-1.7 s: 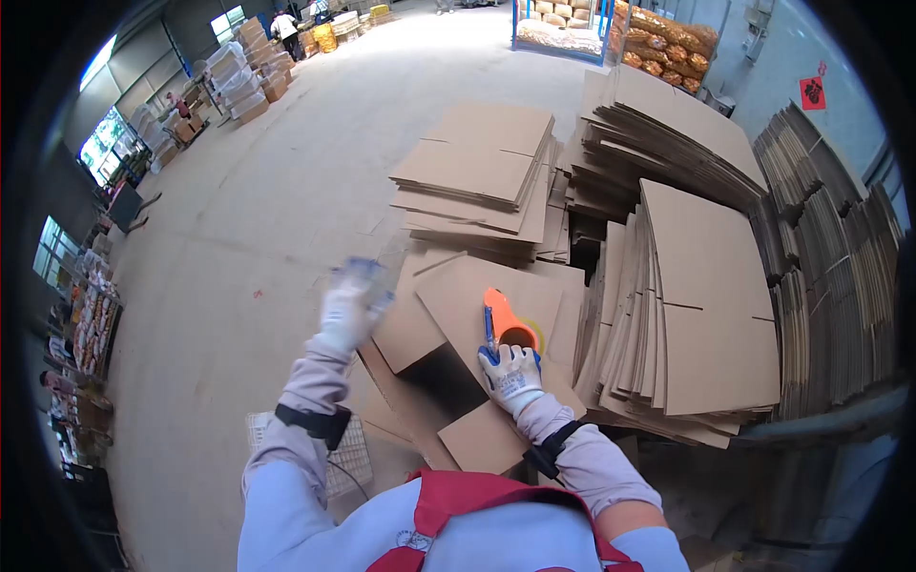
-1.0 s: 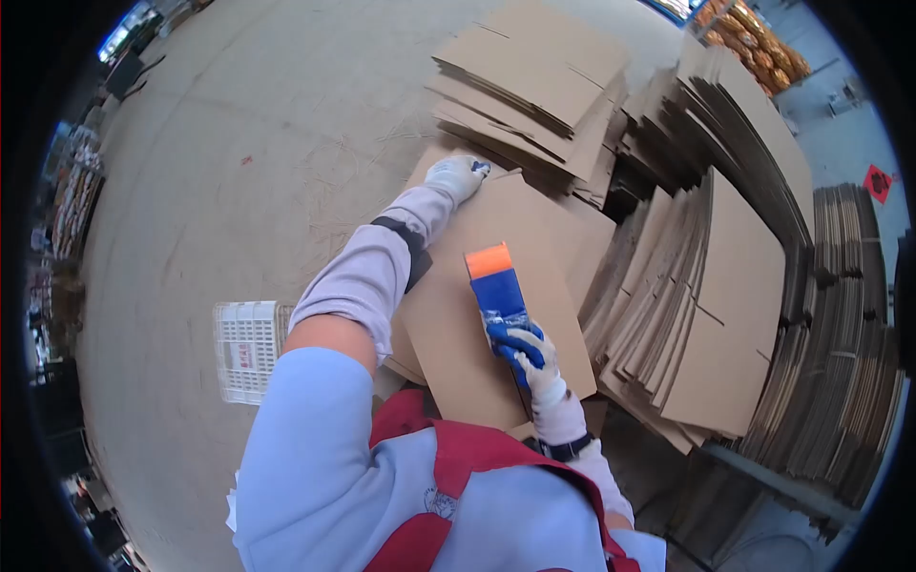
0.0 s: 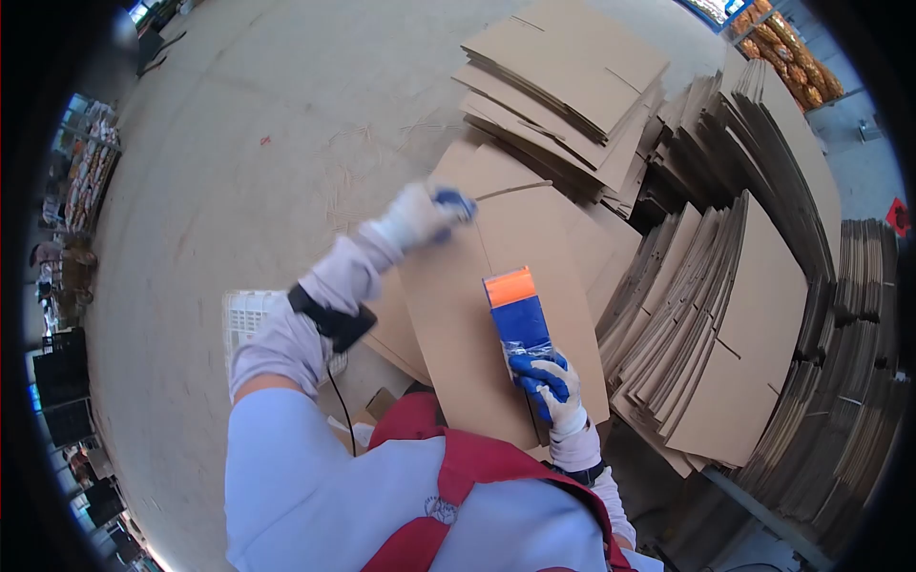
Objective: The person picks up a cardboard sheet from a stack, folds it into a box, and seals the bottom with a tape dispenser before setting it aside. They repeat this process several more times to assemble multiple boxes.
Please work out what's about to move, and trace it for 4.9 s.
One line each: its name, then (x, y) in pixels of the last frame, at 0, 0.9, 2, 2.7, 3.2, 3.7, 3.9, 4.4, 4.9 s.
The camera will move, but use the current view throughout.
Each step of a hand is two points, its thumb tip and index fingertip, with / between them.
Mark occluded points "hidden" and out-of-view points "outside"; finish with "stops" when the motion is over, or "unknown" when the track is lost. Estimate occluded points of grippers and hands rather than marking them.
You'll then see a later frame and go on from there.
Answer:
orange and blue tape dispenser: (518, 319) (512, 333) (533, 319) (505, 288) (507, 287) (550, 490) (540, 468) (519, 467) (444, 532)
brown cardboard box: (494, 312) (499, 311) (484, 318) (485, 311) (493, 300) (507, 338) (512, 358) (536, 362) (512, 319)
left hand: (465, 210)/(465, 212) (489, 283)/(488, 286) (517, 305)/(520, 315) (465, 162)/(461, 164) (443, 195)/(433, 193) (519, 207)/(494, 188) (535, 238)/(519, 198) (554, 448)/(590, 423) (453, 236)/(416, 215)
right hand: (533, 388)/(521, 364) (527, 400)/(516, 382) (534, 378)/(527, 362) (518, 338)/(507, 316) (519, 336)/(507, 317) (555, 527)/(550, 517) (544, 499)/(539, 489) (519, 455)/(514, 448) (564, 419)/(561, 413)

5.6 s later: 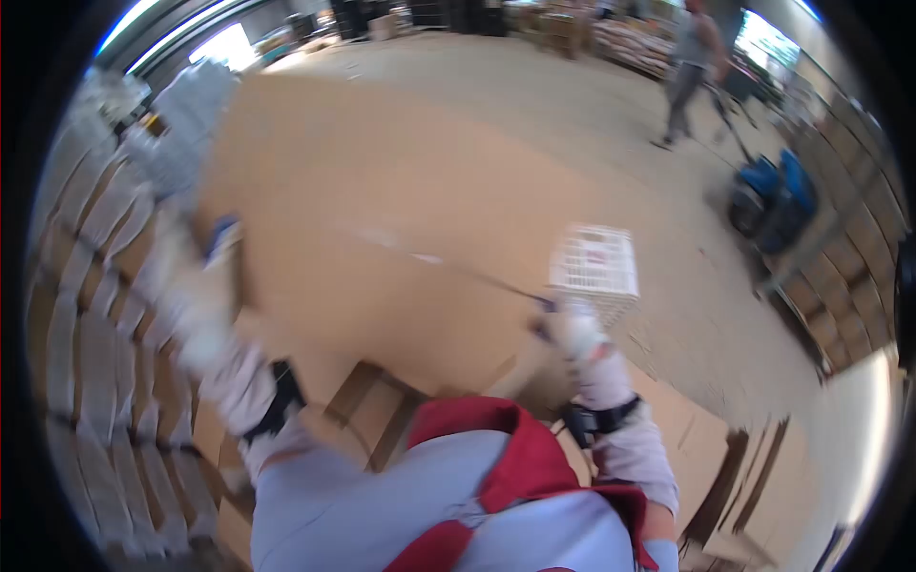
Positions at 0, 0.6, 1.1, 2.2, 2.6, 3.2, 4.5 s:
orange and blue tape dispenser: (544, 320) (632, 510) (564, 520) (663, 563) (674, 539) outside (720, 535)
brown cardboard box: (694, 461) (664, 450) (642, 460) (684, 518) (704, 497) (727, 522) (724, 502)
left hand: (219, 223)/(174, 197) (630, 393)/(633, 372) (581, 411)/(599, 379) (602, 535)/(643, 525) (688, 478)/(706, 502) (620, 562)/(636, 553) (777, 463)/(786, 452)
right hand: (531, 307)/(532, 305) (624, 519)/(625, 511) (559, 530)/(563, 525) (655, 532)/(659, 547) (662, 524)/(667, 529) (731, 553)/(726, 559) (703, 519)/(713, 516)

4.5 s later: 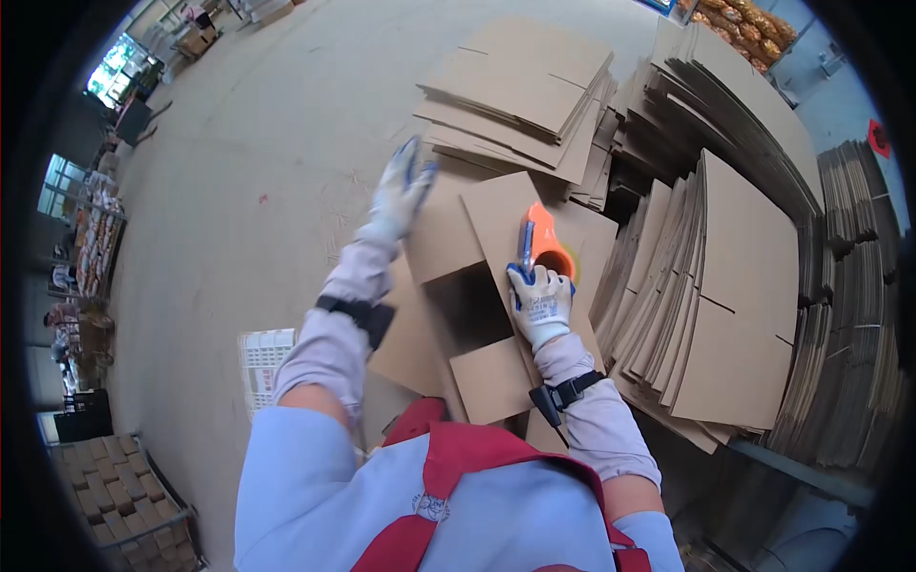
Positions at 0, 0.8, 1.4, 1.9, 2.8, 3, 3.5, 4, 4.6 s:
orange and blue tape dispenser: (545, 247) (492, 285) (493, 264) (495, 273) (543, 434) (536, 448) (424, 516) (293, 564) (551, 358)
brown cardboard box: (479, 300) (479, 289) (474, 274) (493, 295) (514, 328) (523, 333) (451, 319) outside hidden
brown cardboard box: (415, 336) (415, 336) (415, 336) (415, 336) (415, 336) (415, 336) (415, 336) (415, 336) (445, 298)
left hand: (426, 172)/(413, 147) (478, 249)/(466, 260) (447, 164)/(435, 168) (476, 175)/(462, 171) (551, 406)/(586, 382) (521, 348)/(539, 307) (341, 304)/(319, 289) unknown
right hand: (516, 290)/(512, 273) (507, 342)/(496, 326) (509, 309)/(500, 292) (507, 305)/(497, 291) (551, 415)/(543, 410) (534, 446)/(530, 439) (579, 375)/(578, 359) (307, 559)/(295, 558) (552, 359)/(547, 352)

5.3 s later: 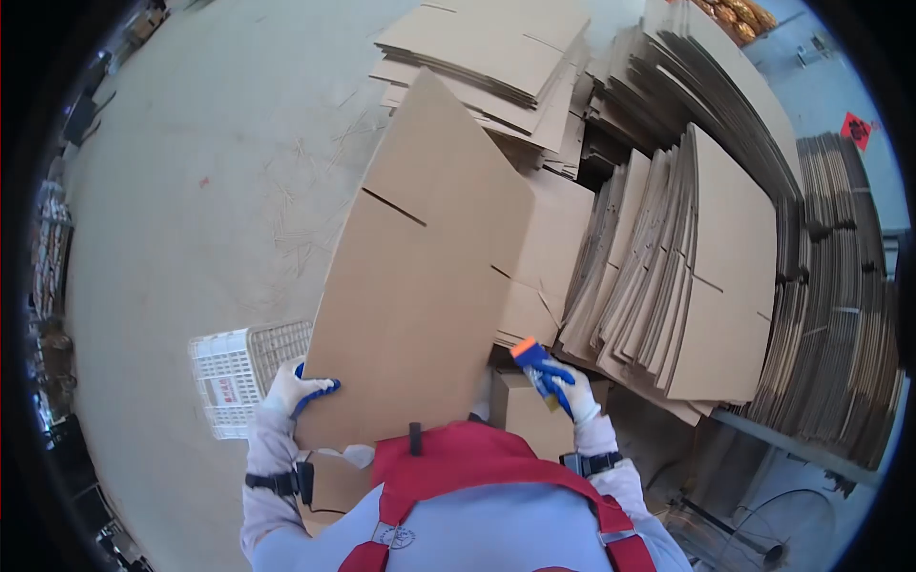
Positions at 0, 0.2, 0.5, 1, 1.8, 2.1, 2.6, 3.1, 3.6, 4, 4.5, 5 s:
orange and blue tape dispenser: (535, 368) (548, 363) (589, 322) (564, 309) (676, 256) (673, 254) (653, 240) (629, 241) (585, 239) (572, 239) (526, 267) (548, 228)
brown cardboard box: (415, 286) (440, 318) (525, 306) (504, 270) (533, 268) (519, 254) (508, 275) (501, 276) (501, 278) (511, 281) (511, 272) (502, 273)
left hand: (330, 384)/(330, 367) (406, 429)/(389, 407) (529, 422)/(519, 380) (465, 296)/(518, 274) (548, 444)/(543, 408) (517, 355)/(514, 330) (516, 253)/(528, 216) (486, 259)/(502, 241) (547, 151)/(547, 118) (546, 180)/(547, 147) (538, 230)/(514, 233) (510, 128)/(495, 123)
right hand: (548, 384)/(543, 372) (558, 375)/(550, 360) (555, 361)/(563, 328) (528, 342)/(545, 324) (641, 261)/(646, 249) (636, 262)/(641, 257) (598, 250)/(613, 253) (577, 262)/(588, 249) (544, 274)/(543, 254) (560, 309)/(561, 280) (530, 330)/(526, 306) (560, 279)/(545, 262)

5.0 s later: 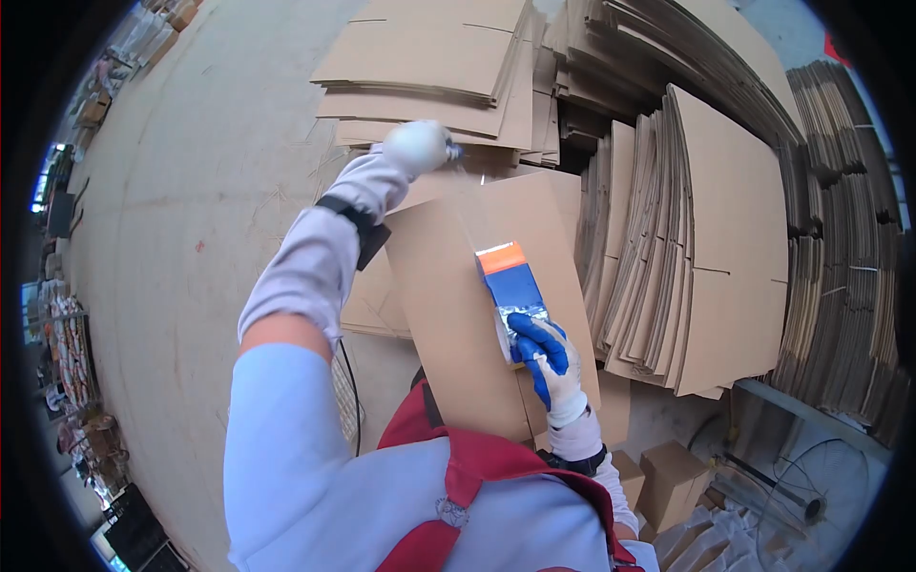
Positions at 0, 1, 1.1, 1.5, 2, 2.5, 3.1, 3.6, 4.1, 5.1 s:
orange and blue tape dispenser: (511, 290) (543, 451) (543, 440) (531, 432) (542, 501) (550, 560) outside outside hidden hidden
brown cardboard box: (490, 307) (514, 348) (527, 360) (535, 351) (490, 304) (565, 500) outside stops
bundle of flat cardboard sheets: (727, 257) (727, 257) (727, 257) (727, 257) (727, 257) (727, 257) (727, 257) (727, 257) (727, 257) (714, 275)
left hand: (460, 159)/(444, 155) (549, 266)/(543, 222) (562, 381)/(584, 346) (557, 422)/(596, 402) (424, 198)/(427, 188) (500, 448)/(516, 427) (543, 541)/(556, 540) (539, 502)/(556, 490) (579, 331)/(574, 321) (604, 305)/(589, 288)
right hand: (527, 349)/(515, 323) (545, 483)/(544, 471) (542, 464)/(541, 452) (537, 417)/(532, 412) (524, 403)/(525, 400) (564, 555)/(562, 550) outside (425, 565)/(433, 568) (511, 555)/(513, 555) (664, 385)/(657, 369)

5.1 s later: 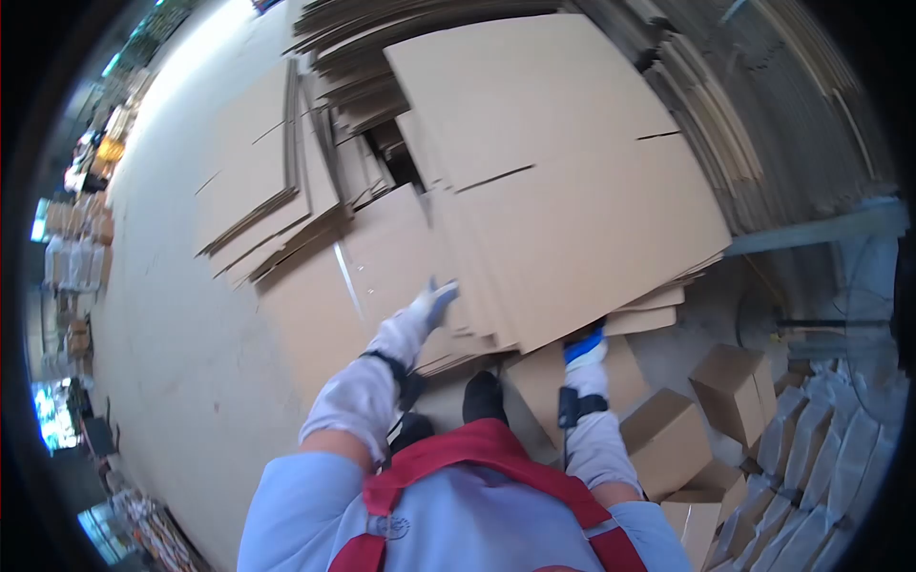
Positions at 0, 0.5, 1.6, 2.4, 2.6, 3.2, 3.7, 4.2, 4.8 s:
bundle of flat cardboard sheets: (558, 172) (505, 234) (306, 351) (320, 350) (333, 337) (335, 328) (301, 346) (276, 363) (276, 363)
flat cardboard sheet: hidden hidden (448, 271) (448, 271) (466, 260) (400, 267) (318, 314) (278, 431) (293, 359)
left hand: (455, 288)/(446, 278) (403, 392)/(406, 372) (301, 476)/(308, 468) (274, 428)/(269, 417) (278, 421)/(266, 408) (289, 412)/(271, 397) (293, 413)/(271, 397) (287, 399)/(283, 373) (257, 431)/(253, 417)
right hand: (600, 319)/(584, 306) (716, 312)/(703, 310) (437, 420)/(451, 392) (435, 410)/(449, 384) (559, 328)/(607, 304) (473, 346)/(508, 318) (345, 418)/(363, 371) outside (377, 441)/(391, 403)

